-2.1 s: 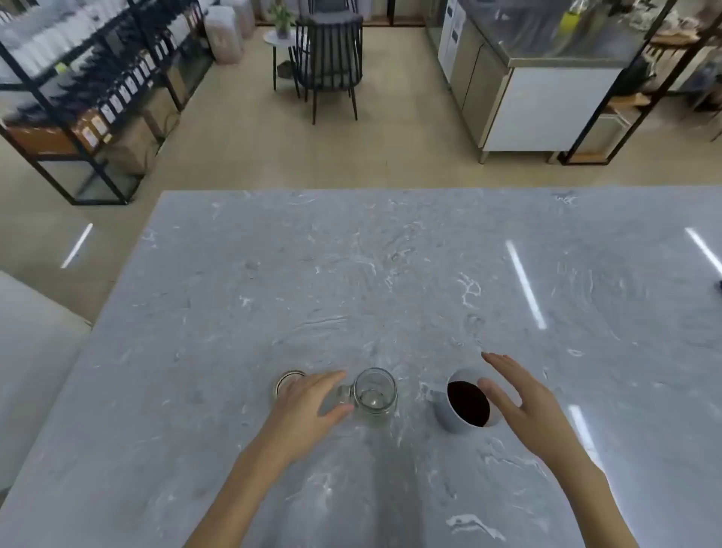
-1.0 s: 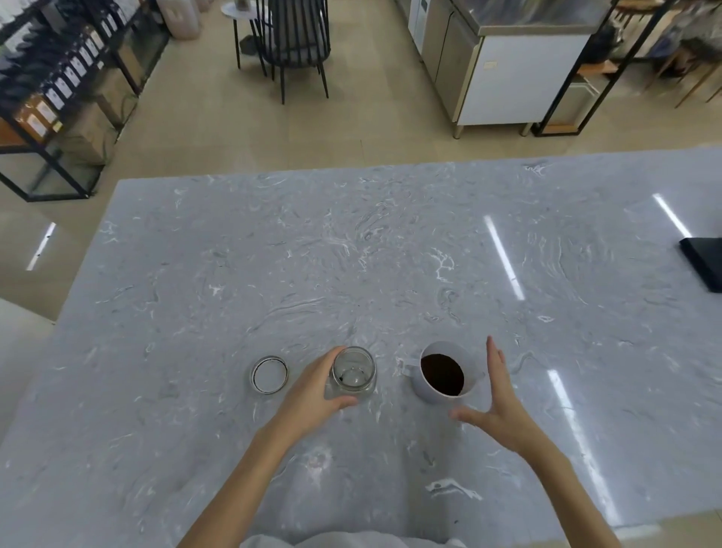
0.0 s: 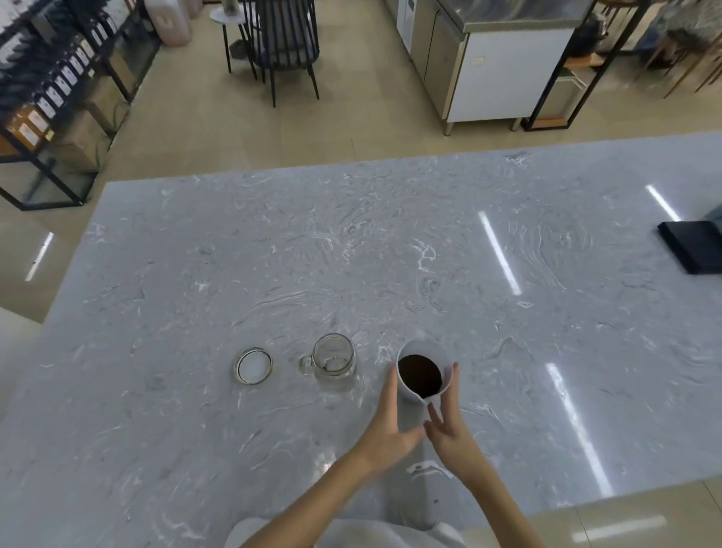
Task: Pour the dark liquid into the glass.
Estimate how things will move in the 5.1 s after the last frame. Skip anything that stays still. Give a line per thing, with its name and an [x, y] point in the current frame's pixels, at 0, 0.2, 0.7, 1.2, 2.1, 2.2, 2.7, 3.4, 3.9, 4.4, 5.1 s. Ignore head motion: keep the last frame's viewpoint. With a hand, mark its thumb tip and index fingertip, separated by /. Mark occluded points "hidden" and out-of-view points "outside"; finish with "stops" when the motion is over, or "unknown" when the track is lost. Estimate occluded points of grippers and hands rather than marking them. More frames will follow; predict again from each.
glass mason jar with handle: [334, 360] [334, 360] [334, 360] [334, 360] [335, 357] [337, 356] [367, 332] [381, 296] [369, 277] [371, 268] [376, 265]
clear plastic measuring cup: [422, 373] [416, 368] [417, 360] [419, 361] [397, 343] [382, 339] [386, 319] [390, 273] [373, 251] [377, 231] [384, 196]
left hand: [424, 429]/[395, 363] [425, 412]/[395, 346] [437, 388]/[415, 335] [431, 388]/[413, 346] [349, 387]/[332, 335] [350, 385]/[334, 336] [367, 360]/[358, 310] [386, 321]/[370, 279] [380, 302]/[359, 258] [381, 292]/[358, 253] [397, 283]/[371, 248]
right hand: [430, 425]/[450, 365] [428, 427]/[442, 376] [418, 396]/[413, 317] [418, 391]/[411, 342] [409, 364]/[412, 313] [395, 360]/[395, 312] [391, 334]/[374, 296] [401, 281]/[387, 259] [388, 262]/[367, 240] [391, 253]/[367, 233] [393, 231]/[380, 226]

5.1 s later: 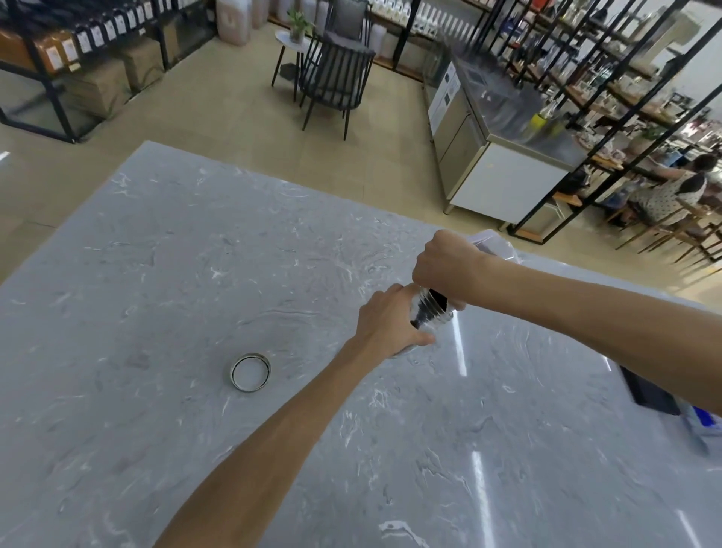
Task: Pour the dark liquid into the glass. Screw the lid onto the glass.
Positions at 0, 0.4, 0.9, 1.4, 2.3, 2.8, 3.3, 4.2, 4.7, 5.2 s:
glass mason jar with handle: [422, 314] [416, 307] [416, 303] [411, 302] [404, 309] [385, 316] [359, 324] [379, 385] [346, 398] [343, 390]
clear plastic measuring cup: [474, 262] [460, 249] [443, 240] [434, 242] [445, 240] [428, 269] [431, 322] [456, 385] [437, 401] [435, 397]
left hand: [438, 337]/[419, 297] [432, 327]/[414, 284] [432, 319]/[414, 278] [428, 319]/[410, 279] [419, 323]/[398, 282] [398, 338]/[380, 286] [381, 349]/[360, 292] [391, 418]/[385, 351] [361, 430]/[356, 374] [355, 422]/[350, 364]
right hand: [451, 291]/[446, 283] [448, 295]/[436, 275] [442, 291]/[428, 265] [429, 292]/[415, 268] [404, 275]/[398, 276] [414, 316]/[396, 276] [441, 332]/[433, 272] [452, 414]/[462, 346] [434, 427]/[452, 371] [427, 419]/[453, 361]

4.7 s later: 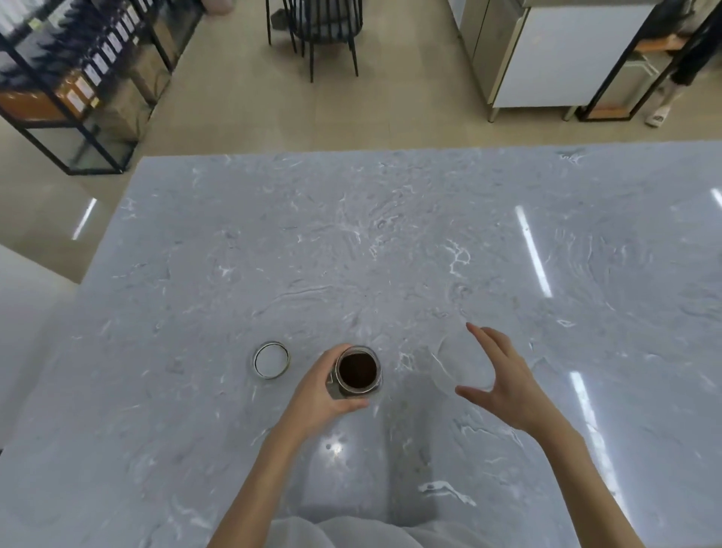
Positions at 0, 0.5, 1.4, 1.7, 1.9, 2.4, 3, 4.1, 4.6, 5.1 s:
glass mason jar with handle: [355, 373] [356, 363] [366, 358] [366, 358] [366, 358] [366, 358] [366, 358] [352, 365] stops
gold metal screw lid: [271, 359] [271, 359] [271, 359] [271, 359] [271, 359] [269, 356] [284, 379] [359, 357] stops
left hand: [373, 404]/[359, 348] [371, 394]/[358, 336] [240, 360]/[237, 348] [239, 374]/[241, 360] [242, 373]/[243, 358] [280, 371]/[270, 340] [279, 362]/[308, 378] [361, 395]/[357, 339] stops
right hand: [455, 389]/[470, 324] [450, 380]/[472, 312] [273, 356]/[280, 341] [273, 367]/[278, 373] [282, 371]/[283, 367] [284, 381]/[285, 347] [270, 408]/[289, 348] [370, 372]/[327, 359] [374, 379]/[337, 358] [372, 384]/[335, 357]

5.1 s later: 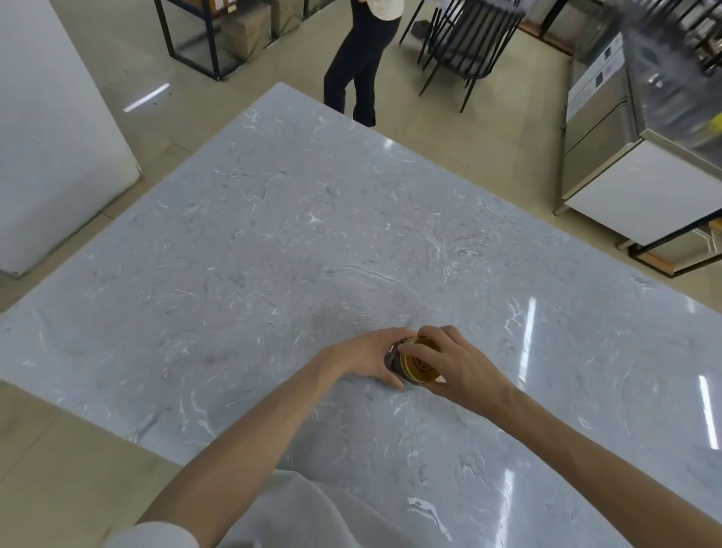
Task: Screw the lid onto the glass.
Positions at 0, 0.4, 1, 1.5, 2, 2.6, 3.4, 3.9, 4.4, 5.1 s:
glass mason jar with handle: [403, 360] [403, 361] [405, 364] [402, 365] [397, 359] [390, 359] [396, 362] [395, 363] [395, 359] [397, 375]
left hand: [410, 390]/[420, 341] [410, 389]/[418, 338] [408, 390]/[418, 339] [408, 390]/[422, 342] [411, 392]/[422, 346] [405, 381]/[416, 359] [396, 387]/[422, 360] [397, 385]/[419, 364] [414, 378]/[422, 352] [392, 365]/[410, 353]
right hand: [423, 388]/[404, 347] [423, 382]/[402, 341] [423, 384]/[403, 339] [417, 380]/[399, 336] [391, 366]/[422, 330] [399, 350]/[402, 342] [398, 362]/[400, 353] [402, 356]/[402, 352] [410, 341]/[412, 337] [396, 363]/[430, 354]

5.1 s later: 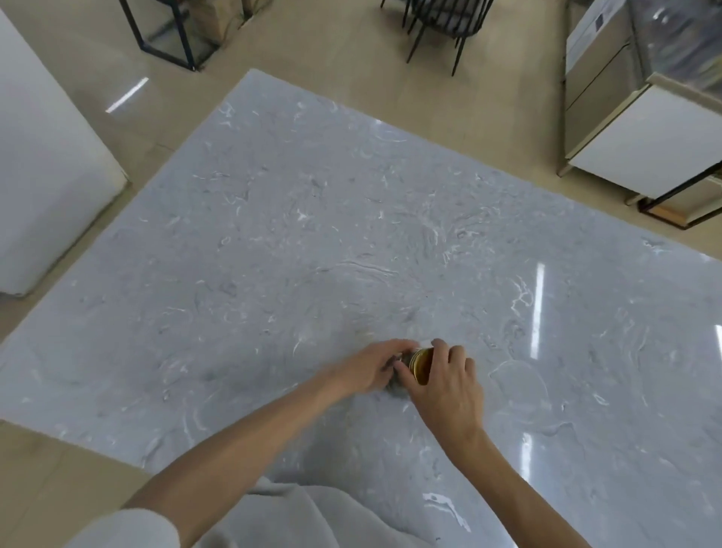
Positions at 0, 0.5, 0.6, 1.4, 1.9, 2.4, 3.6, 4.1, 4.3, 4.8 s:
glass mason jar with handle: [403, 371] [409, 377] [409, 379] [411, 388] [408, 383] [407, 383] [411, 388] [408, 385] [406, 382] [386, 395]
gold metal screw lid: [425, 366] [430, 381] [430, 382] [432, 388] [433, 385] [430, 384] [433, 386] [431, 386] [428, 389] [406, 413]
left hand: [396, 363]/[414, 349] [411, 361]/[423, 359] [413, 360]/[422, 361] [407, 360]/[419, 371] [411, 365]/[428, 365] [407, 364]/[423, 369] [413, 361]/[426, 364] [409, 363]/[424, 363] [413, 364]/[419, 372] [407, 375]/[406, 382]
right hand: [399, 364]/[433, 350] [408, 388]/[418, 351] [410, 388]/[419, 356] [413, 415]/[416, 362] [406, 393]/[435, 343] [410, 395]/[416, 352] [433, 368]/[456, 327] [414, 399]/[418, 344] [411, 381]/[409, 367] [388, 398]/[384, 392]

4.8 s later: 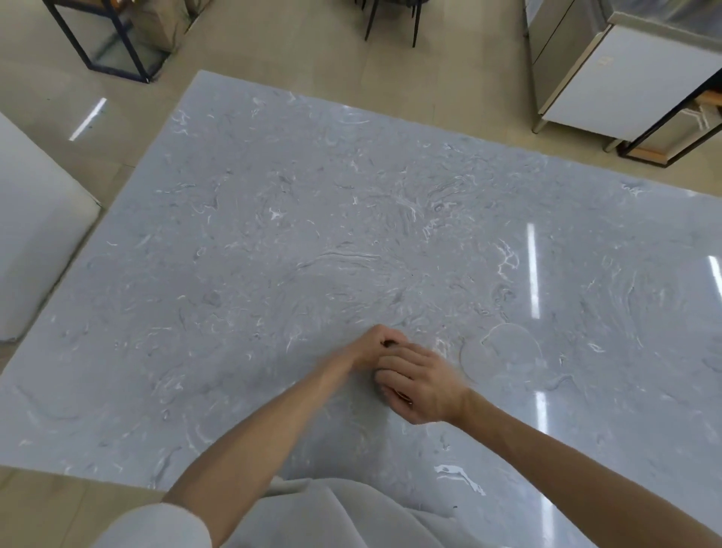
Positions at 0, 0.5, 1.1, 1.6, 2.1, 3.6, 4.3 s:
glass mason jar with handle: [384, 377] [377, 365] [378, 386] [377, 381] [394, 356] [396, 291] [396, 291]
clear plastic measuring cup: [502, 355] [502, 355] [502, 355] [502, 355] [502, 355] [502, 355] [500, 299]
gold metal screw lid: [403, 392] [393, 382] [402, 386] [397, 382] [402, 337] [403, 272] [403, 272]
left hand: [401, 355]/[401, 362] [387, 361]/[393, 352] [393, 410]/[396, 353] [367, 362]/[386, 371] [413, 372]/[404, 341] [477, 357]/[462, 323] [505, 306]/[482, 264]
right hand: [384, 380]/[379, 375] [384, 358]/[382, 362] [382, 389]/[377, 369] [385, 362]/[385, 363] [379, 346]/[423, 313] [565, 354]/[589, 345] [526, 294]/[526, 290]

